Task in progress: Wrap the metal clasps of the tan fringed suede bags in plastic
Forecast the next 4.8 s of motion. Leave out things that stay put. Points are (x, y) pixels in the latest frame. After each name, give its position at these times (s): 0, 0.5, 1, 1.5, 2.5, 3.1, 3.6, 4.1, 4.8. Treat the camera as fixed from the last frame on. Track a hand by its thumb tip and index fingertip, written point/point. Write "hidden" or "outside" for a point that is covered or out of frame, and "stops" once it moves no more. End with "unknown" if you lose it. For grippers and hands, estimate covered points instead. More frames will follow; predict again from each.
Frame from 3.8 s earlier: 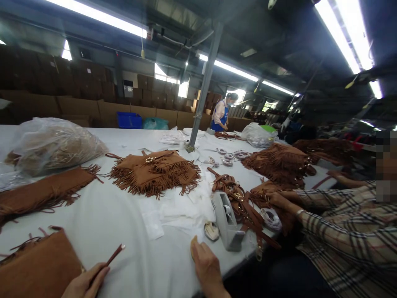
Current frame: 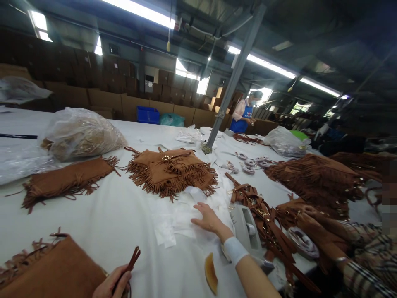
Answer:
tan fringed suede bag: hidden hidden hidden (43, 282) hidden (34, 292) (47, 284) (41, 284) outside
translucent plastic sleeve: hidden hidden hidden hidden hidden (175, 224) (180, 226) (177, 227) (162, 226)
right hand: (194, 220)/(192, 208) (198, 204)/(199, 202) (185, 243)/(183, 231) (199, 227)/(194, 224) (167, 239)/(165, 227) (189, 225)/(191, 235) (194, 218)/(194, 225) (190, 236)/(190, 246) (160, 233)/(162, 233)

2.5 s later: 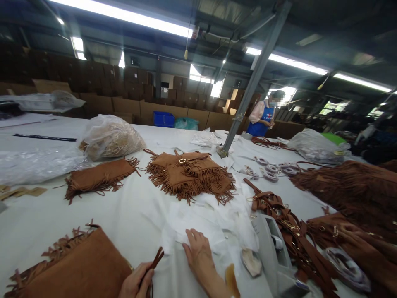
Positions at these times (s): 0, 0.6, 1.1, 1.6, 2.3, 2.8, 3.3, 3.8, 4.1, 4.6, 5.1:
tan fringed suede bag: hidden (76, 277) (85, 271) (81, 271) (80, 289) (79, 292) (82, 288) (77, 296) stops
translucent plastic sleeve: hidden (193, 230) (199, 232) (196, 232) (182, 229) (170, 238) (161, 238) (170, 240) (170, 241) (167, 246) (166, 247)
right hand: (186, 244)/(184, 232) (208, 232)/(210, 242) (214, 225)/(213, 232) (210, 243)/(210, 254) (181, 236)/(182, 236) (173, 232)/(173, 234) (165, 239)/(165, 240) (174, 234)/(175, 238) (173, 234)/(174, 237) (170, 236)/(168, 244) (167, 241)/(164, 251)

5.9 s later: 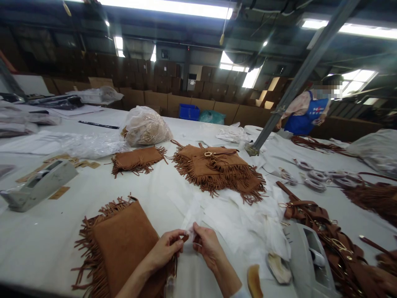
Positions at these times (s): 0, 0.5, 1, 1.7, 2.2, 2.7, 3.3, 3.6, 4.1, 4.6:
translucent plastic sleeve: (190, 230) (192, 230) (190, 224) (187, 225) (185, 229) (179, 226) (186, 235) (189, 236) (189, 243) (191, 241)
left hand: (186, 241)/(189, 235) (186, 241)/(189, 234) (187, 233)/(183, 233) (177, 244)/(176, 249) (173, 247)/(174, 236) (174, 235)/(172, 247) (176, 240)/(179, 237) (180, 243)/(178, 252) (180, 246)/(182, 241) (184, 250)/(183, 252)
right hand: (194, 221)/(194, 232) (193, 219)/(193, 232) (183, 232)/(183, 241) (181, 234)/(183, 246) (176, 240)/(179, 250) (176, 251)/(179, 243) (181, 239)/(182, 239) (186, 240)/(184, 240) (179, 247)/(180, 248) (183, 242)/(182, 250)

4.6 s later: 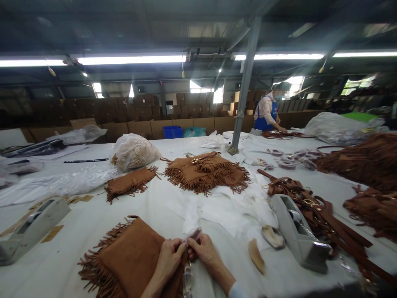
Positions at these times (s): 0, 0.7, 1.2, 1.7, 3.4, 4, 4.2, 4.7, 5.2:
tan fringed suede bag: (132, 255) (134, 252) (135, 250) (135, 250) hidden (149, 240) (134, 255) stops
left hand: (189, 242)/(189, 247) (188, 249)/(196, 246) (191, 252)/(195, 247) (189, 249)/(195, 251) unknown
right hand: (187, 237)/(187, 246) (193, 240)/(194, 247) (193, 238)/(193, 241) (190, 238)/(192, 246) (317, 238)/(323, 251) (339, 277)/(339, 292) (299, 278)/(298, 287) (190, 239)/(193, 252) (189, 238)/(192, 247)

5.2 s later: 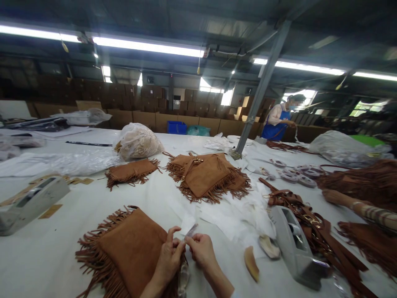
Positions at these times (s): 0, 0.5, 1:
tan fringed suede bag: (131, 247) (135, 235) (134, 240)
translucent plastic sleeve: (190, 231) (191, 232) (185, 224)
left hand: (184, 240)/(183, 230) (194, 239)/(194, 241) (182, 232)/(182, 235)
right hand: (187, 236)/(189, 245) (187, 240)/(189, 245) (200, 233)/(196, 226)

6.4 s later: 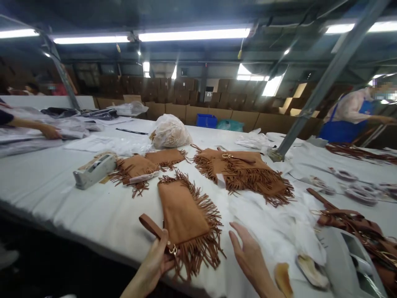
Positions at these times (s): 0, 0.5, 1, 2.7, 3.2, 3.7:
translucent plastic sleeve: (221, 182) (221, 182) (221, 182) (227, 184) (238, 188) hidden
right hand: (233, 233)/(229, 224) (237, 289)/(230, 284) outside (234, 186)/(234, 194) (235, 188)/(233, 188) unknown

